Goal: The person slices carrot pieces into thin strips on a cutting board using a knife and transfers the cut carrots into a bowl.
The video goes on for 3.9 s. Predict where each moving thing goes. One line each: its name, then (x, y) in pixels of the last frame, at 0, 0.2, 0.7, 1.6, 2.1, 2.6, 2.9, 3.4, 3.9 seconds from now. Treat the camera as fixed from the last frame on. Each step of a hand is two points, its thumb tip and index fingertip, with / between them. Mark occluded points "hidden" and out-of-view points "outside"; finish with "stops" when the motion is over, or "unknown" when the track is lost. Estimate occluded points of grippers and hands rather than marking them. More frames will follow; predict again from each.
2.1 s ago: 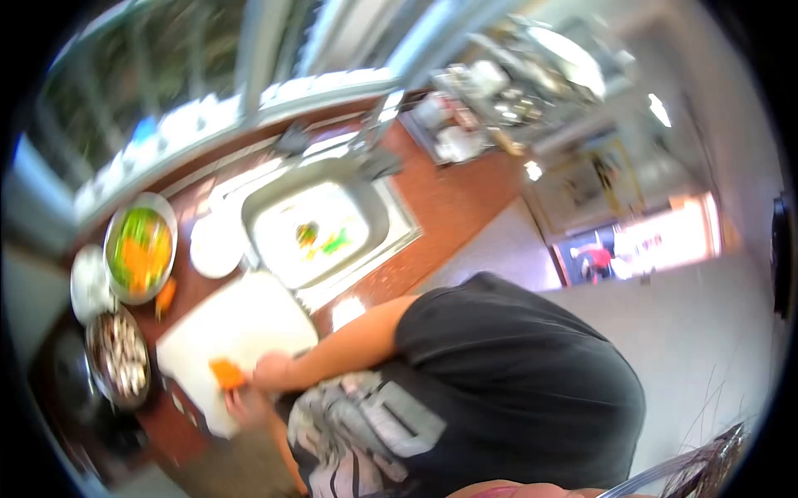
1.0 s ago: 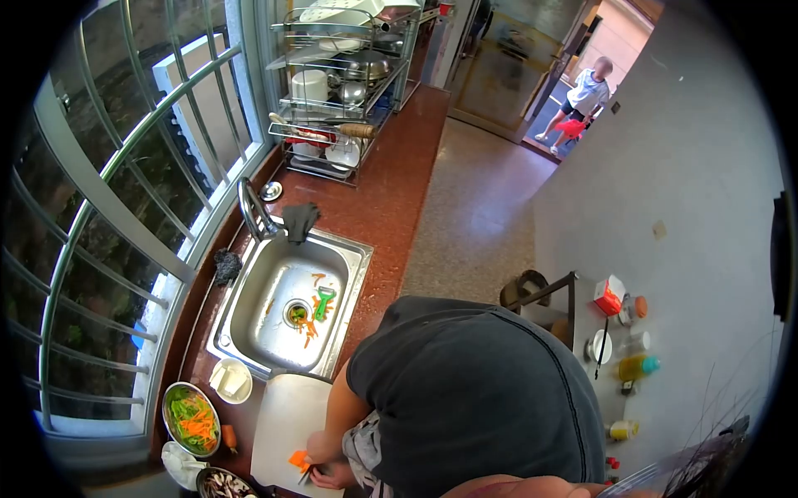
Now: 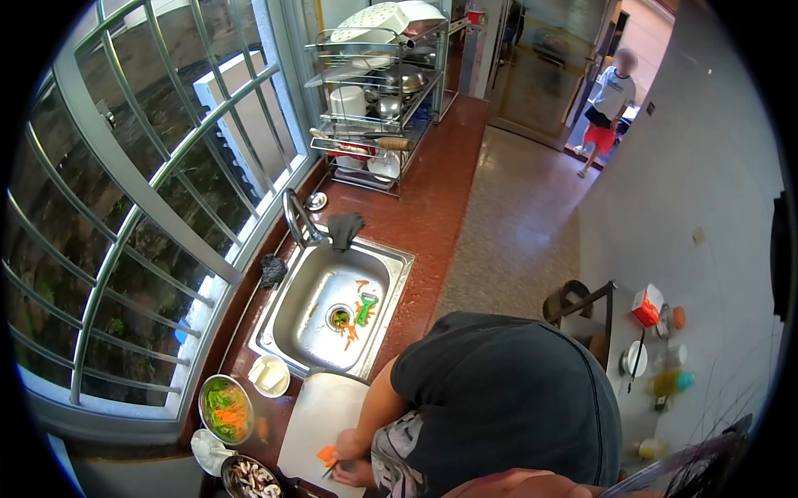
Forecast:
kitchen knife: (330, 469) (330, 470) (333, 464) (338, 452) (358, 453) (395, 449) (390, 422) (384, 405) (386, 410)
stack of carrot slices: (328, 454) (328, 454) (328, 454) (328, 454) (328, 454) (328, 454) (328, 454) (350, 457) (349, 455)
single tapered carrot slice: hidden hidden hidden hidden hidden (352, 486) (336, 473) hidden hidden
left hand: (337, 422)/(325, 430) (340, 420)/(328, 427) (341, 429)/(329, 435) (335, 462)/(322, 468) (344, 470)/(320, 476) (366, 482)/(344, 485) (359, 469)/(342, 461) (366, 462)/(359, 458) (361, 465)/(357, 462)
right hand: (345, 458)/(346, 453) (343, 458)/(347, 453) (342, 457)/(346, 454) (353, 441)/(356, 436) (369, 444)/(371, 436) (412, 421)/(407, 421) (410, 399)/(403, 394) (407, 388)/(405, 380) (401, 391)/(400, 384)

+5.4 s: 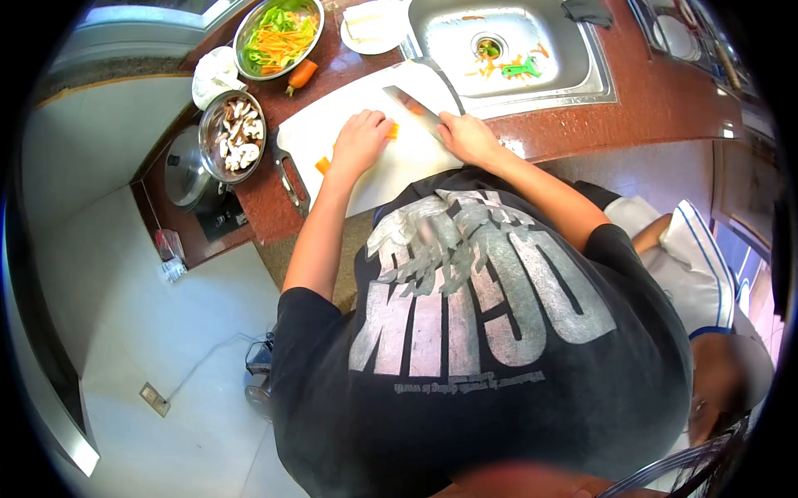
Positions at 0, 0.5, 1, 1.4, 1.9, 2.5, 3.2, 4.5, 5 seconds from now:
kitchen knife: (414, 107) (423, 109) (398, 106) (391, 102) (394, 101) (395, 99) (395, 97) (393, 124) (396, 128)
left hand: (388, 137)/(389, 128) (394, 134)/(403, 116) (382, 135)/(389, 118) (380, 134)/(386, 116) (376, 137)/(379, 117) (379, 136)/(392, 118) (379, 135)/(393, 125) (388, 148)/(390, 133) (387, 148)/(390, 133)
right hand: (440, 128)/(445, 125) (441, 128)/(444, 125) (419, 132)/(423, 130) (414, 131)/(418, 128) (418, 129)/(420, 125) (419, 127)/(421, 124) (417, 125)/(419, 123) (427, 153)/(425, 140) (428, 156)/(430, 147)

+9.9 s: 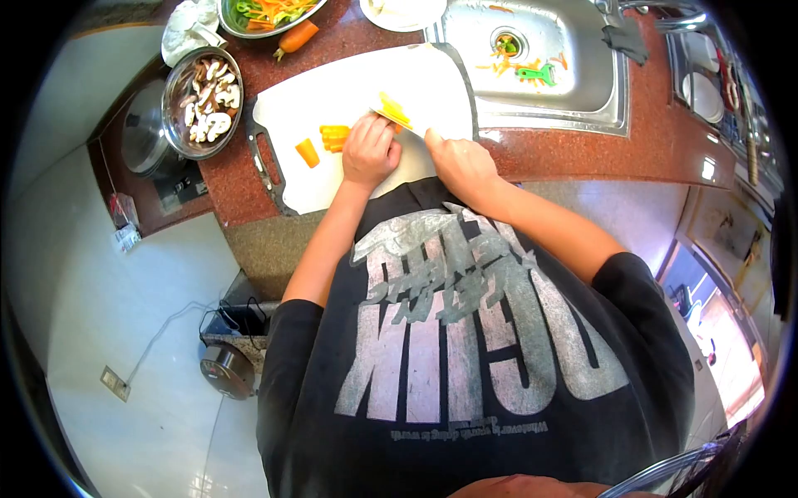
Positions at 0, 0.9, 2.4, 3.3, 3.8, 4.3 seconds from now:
kitchen knife: (401, 123) (396, 119) (390, 119) (385, 121) (383, 120) (396, 128)
right hand: (442, 150)/(441, 145) (432, 140)/(431, 137) (424, 140)/(422, 134) (425, 141)/(422, 134) (425, 141)/(422, 134) (433, 154)/(433, 147)

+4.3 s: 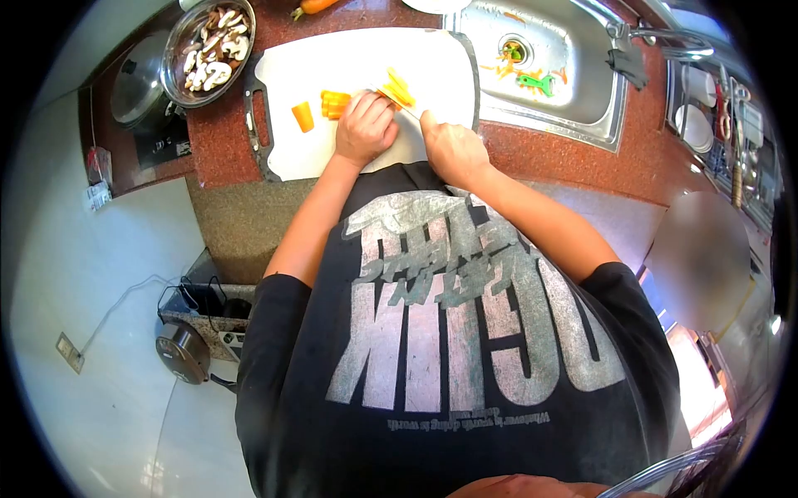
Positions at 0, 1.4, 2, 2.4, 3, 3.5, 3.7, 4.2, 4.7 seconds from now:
kitchen knife: (401, 106) (421, 87) (417, 106) (418, 100) (413, 102) (408, 104) (407, 104) (407, 103) (393, 85)
left hand: (392, 118)/(392, 109) (381, 106)/(380, 96) (378, 102)/(383, 94) (388, 105)/(393, 94) (390, 114)/(390, 95) (395, 118)/(391, 99) stops
right hand: (435, 137)/(435, 130) (457, 123)/(460, 119) (455, 135)/(457, 131) (455, 129)/(457, 126) (453, 131)/(452, 124) (449, 132)/(446, 125) (448, 134)/(446, 126) (449, 130)/(448, 125) (436, 109)/(435, 103)

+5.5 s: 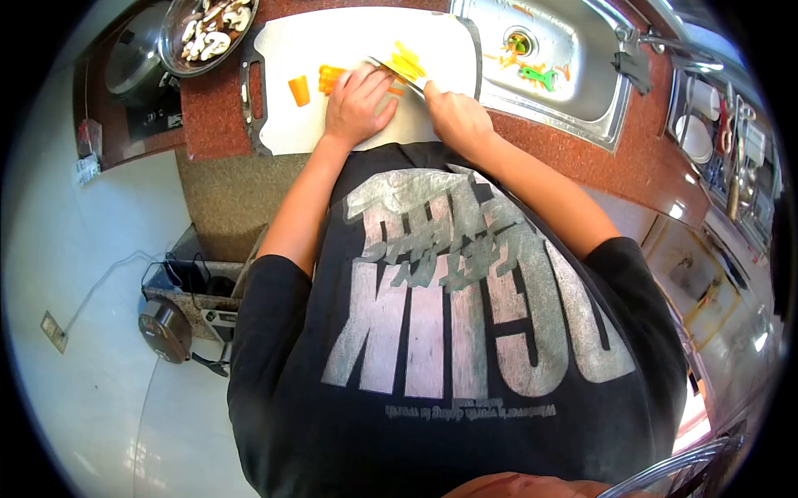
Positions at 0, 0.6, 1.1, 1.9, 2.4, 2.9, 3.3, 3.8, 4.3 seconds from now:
kitchen knife: (398, 75) (401, 74) (412, 73) (412, 91) (399, 74) (396, 78) (393, 71) (392, 70) (423, 48)
left hand: (394, 100)/(393, 77) (383, 106)/(381, 93) (386, 103)/(387, 91) (389, 99)/(392, 83) (389, 99)/(390, 84) (387, 99)/(388, 81) (384, 92)/(384, 75) stops
right hand: (437, 106)/(438, 98) (441, 104)/(443, 98) (451, 103)/(451, 98) (452, 116)/(451, 110) (446, 105)/(445, 100) (436, 103)/(435, 94) (433, 96)/(433, 91) (429, 99)/(431, 94) (450, 78)/(458, 76)

